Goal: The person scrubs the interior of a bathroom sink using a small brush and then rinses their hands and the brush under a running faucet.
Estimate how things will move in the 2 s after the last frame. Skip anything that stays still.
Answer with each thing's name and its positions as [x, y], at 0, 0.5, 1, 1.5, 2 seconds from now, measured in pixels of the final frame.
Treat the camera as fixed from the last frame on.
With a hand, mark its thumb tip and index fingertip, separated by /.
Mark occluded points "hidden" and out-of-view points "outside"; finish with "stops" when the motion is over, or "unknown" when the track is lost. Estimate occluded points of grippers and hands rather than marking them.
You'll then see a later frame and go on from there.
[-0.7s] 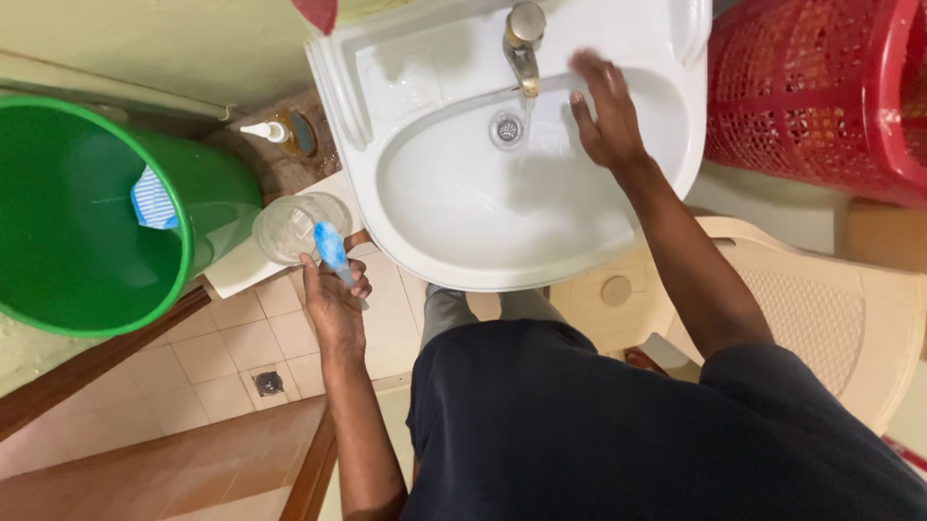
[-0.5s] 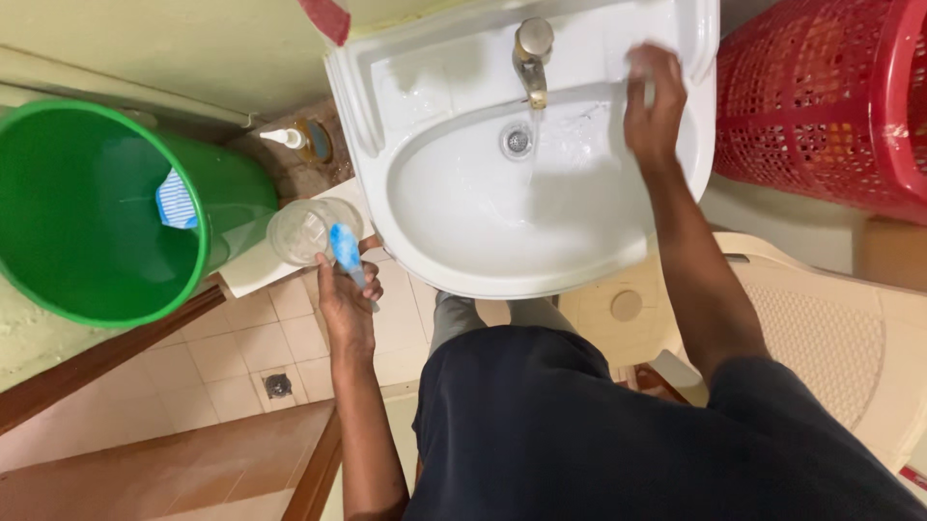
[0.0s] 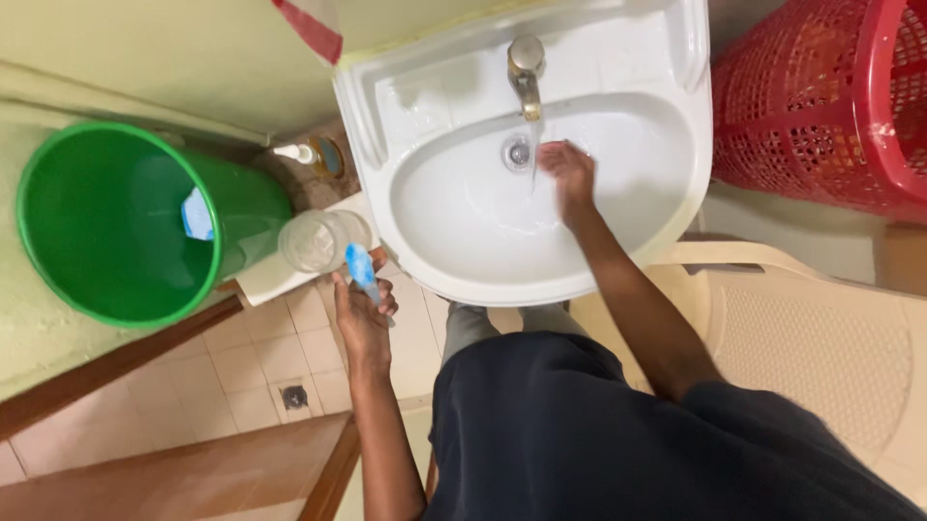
small blue scrub brush: [364, 272] [374, 271] [383, 271] [385, 264] [378, 263]
left hand: [325, 273]/[374, 261] [341, 274]/[387, 256] [351, 272]/[400, 260] [354, 266]/[404, 254] [347, 265]/[395, 254]
right hand: [560, 140]/[547, 146] [611, 86]/[606, 93] [646, 42]/[626, 53] [619, 129]/[604, 129] [543, 118]/[537, 116]

